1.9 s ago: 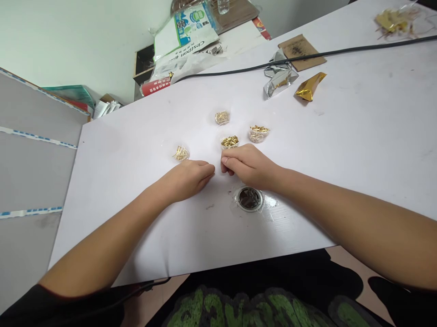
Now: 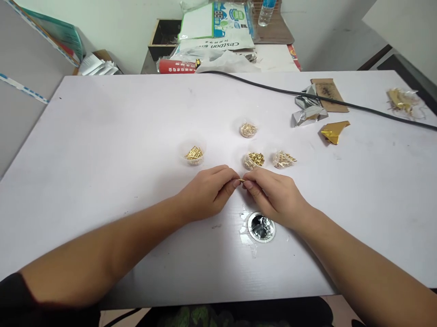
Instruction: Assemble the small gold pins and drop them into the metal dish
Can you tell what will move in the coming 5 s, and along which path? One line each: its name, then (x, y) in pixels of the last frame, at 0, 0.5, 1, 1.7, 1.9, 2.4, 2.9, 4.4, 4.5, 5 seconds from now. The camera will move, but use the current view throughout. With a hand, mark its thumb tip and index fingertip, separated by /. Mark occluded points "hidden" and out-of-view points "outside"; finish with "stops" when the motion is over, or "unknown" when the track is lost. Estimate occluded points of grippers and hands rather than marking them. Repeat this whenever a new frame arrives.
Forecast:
thin gold pin: (242, 180) (240, 181) (243, 185) (246, 193) (244, 194) (245, 193) (244, 190) (243, 191) (243, 190) (247, 189)
left hand: (237, 183)/(239, 188) (235, 183)/(232, 192) (235, 187)/(229, 200) (241, 195)/(236, 208) (242, 195)/(237, 207) (242, 195)/(238, 207) (239, 192)/(234, 204) (242, 193)/(236, 205) stops
right hand: (248, 183)/(246, 189) (246, 183)/(246, 191) (246, 185)/(243, 195) (247, 194)/(250, 207) (248, 193)/(248, 205) (247, 192)/(246, 204) (246, 190)/(244, 202) (245, 191)/(244, 203) (247, 189)/(246, 203) (246, 187)/(249, 201)

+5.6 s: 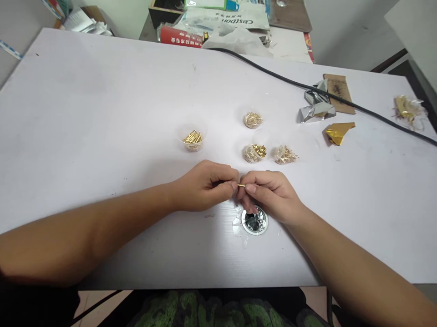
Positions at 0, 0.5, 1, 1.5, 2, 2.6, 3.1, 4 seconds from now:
thin gold pin: (242, 185) (242, 188) (243, 190) (242, 185) (263, 199) (394, 137) (373, 129) (345, 134)
left hand: (235, 188)/(228, 199) (236, 190)/(230, 202) (240, 194)/(236, 206) (241, 185)/(233, 199) (264, 200)/(242, 217) (293, 132)/(292, 135) (295, 142)/(291, 150) (250, 108)/(249, 116)
right hand: (243, 184)/(240, 197) (244, 188)/(240, 201) (245, 190)/(242, 204) (245, 184)/(243, 199) (267, 215)/(275, 213) (409, 139)/(397, 138) (376, 135)/(363, 135) (349, 140)/(336, 141)

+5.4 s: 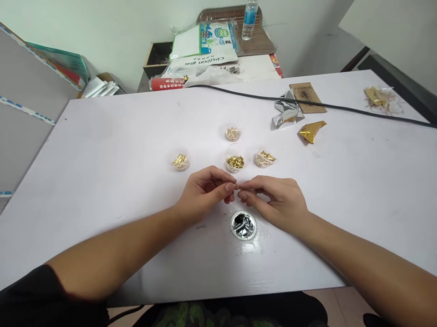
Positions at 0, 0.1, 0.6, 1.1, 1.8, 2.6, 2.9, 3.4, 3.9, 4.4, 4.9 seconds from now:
thin gold pin: (238, 186) (238, 187) (241, 188) (240, 187) (239, 191) (239, 194) (240, 195) (241, 197) (240, 191) stops
small gold pin insert: (235, 185) (235, 185) (238, 187) (237, 186) (237, 190) (238, 194) (237, 193) (237, 192) (237, 191) (235, 185) (235, 190)
left hand: (232, 186)/(231, 183) (234, 188)/(234, 183) (241, 187)/(238, 188) (240, 186)/(233, 191) (236, 193)/(231, 195) (231, 196)/(231, 200) (227, 199)/(230, 203) (227, 202)/(229, 207) (235, 190)/(231, 195) (239, 181)/(230, 197) (234, 192)/(230, 198)
right hand: (241, 192)/(239, 191) (241, 193)/(239, 193) (242, 191)/(244, 192) (244, 191)/(241, 192) (246, 193)/(242, 197) (247, 196)/(246, 204) (247, 197)/(247, 205) (246, 200)/(246, 208) (244, 192)/(242, 196) stops

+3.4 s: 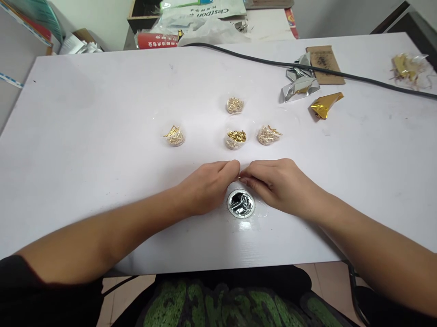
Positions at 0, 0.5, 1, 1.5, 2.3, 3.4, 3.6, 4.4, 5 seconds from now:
small gold pin insert: (236, 170) (236, 168) (235, 160) (234, 167) (235, 173) (237, 174) (236, 174) hidden hidden
left hand: (224, 181)/(226, 185) (234, 167)/(229, 173) (240, 155)/(229, 174) (233, 168)/(228, 175) (232, 176)/(227, 179) (232, 181)/(227, 181) (231, 181)/(227, 181) (229, 180)/(229, 184) (230, 181)/(229, 186)
right hand: (245, 178)/(244, 186) (244, 170)/(242, 174) (248, 166)/(244, 172) (247, 169)/(243, 175) (245, 178)/(246, 186) (248, 177)/(250, 186) (247, 176)/(251, 187) (247, 179)/(256, 188) (249, 182)/(258, 190)

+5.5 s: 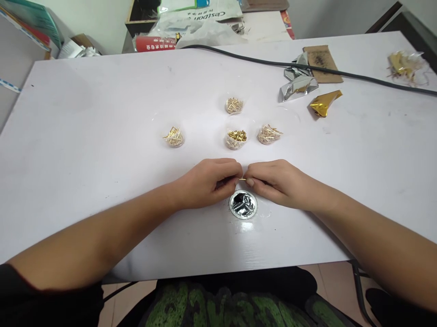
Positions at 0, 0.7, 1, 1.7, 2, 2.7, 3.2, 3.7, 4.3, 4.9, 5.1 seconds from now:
thin gold pin: (242, 179) (244, 173) (244, 173) (242, 172) (243, 174) (243, 172) (242, 171) (243, 172) (241, 172) (227, 148) (184, 94)
left hand: (233, 181)/(230, 188) (233, 176)/(234, 180) (233, 175)/(233, 179) (236, 174)/(233, 182) (236, 174)/(233, 185) (236, 175)/(233, 184) (235, 175)/(235, 184) (235, 172)/(234, 183) (235, 174)/(237, 182) (219, 151)/(217, 165) (166, 103)/(173, 120)
right hand: (250, 182)/(262, 189) (251, 175)/(255, 184) (252, 174)/(256, 185) (248, 175)/(255, 187) (251, 175)/(259, 189) (250, 177)/(251, 188) (248, 175)/(247, 188) (250, 173)/(249, 188) (245, 174)/(247, 187) (254, 172)/(247, 180) (256, 169)/(249, 179)

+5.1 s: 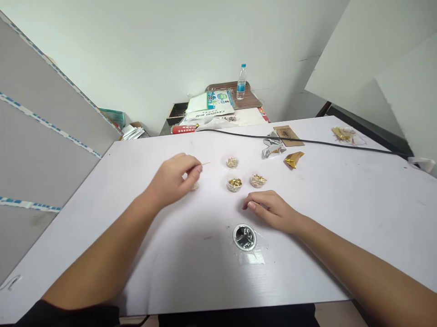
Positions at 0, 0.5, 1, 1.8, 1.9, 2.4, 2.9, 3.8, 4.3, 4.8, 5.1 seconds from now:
thin gold pin: hidden hidden hidden hidden hidden hidden hidden (236, 227) (237, 230) (237, 229) (228, 214)
left hand: (198, 168)/(199, 175) (183, 171)/(182, 172) (226, 155)/(231, 156) (234, 181)/(237, 181) (234, 179)/(236, 179) (257, 175)/(254, 177) (256, 174)/(253, 178) (234, 227)/(230, 229) (234, 229)/(232, 231) (235, 228)/(230, 230) (231, 210)/(226, 213)
right hand: (248, 203)/(247, 212) (251, 199)/(248, 211) (257, 194)/(255, 198) (255, 186)/(259, 176) (256, 185)/(258, 177) (254, 189)/(264, 162) (253, 189)/(263, 160) (247, 175)/(243, 176) (242, 176)/(241, 181) (241, 177)/(243, 183) (238, 174)/(241, 180)

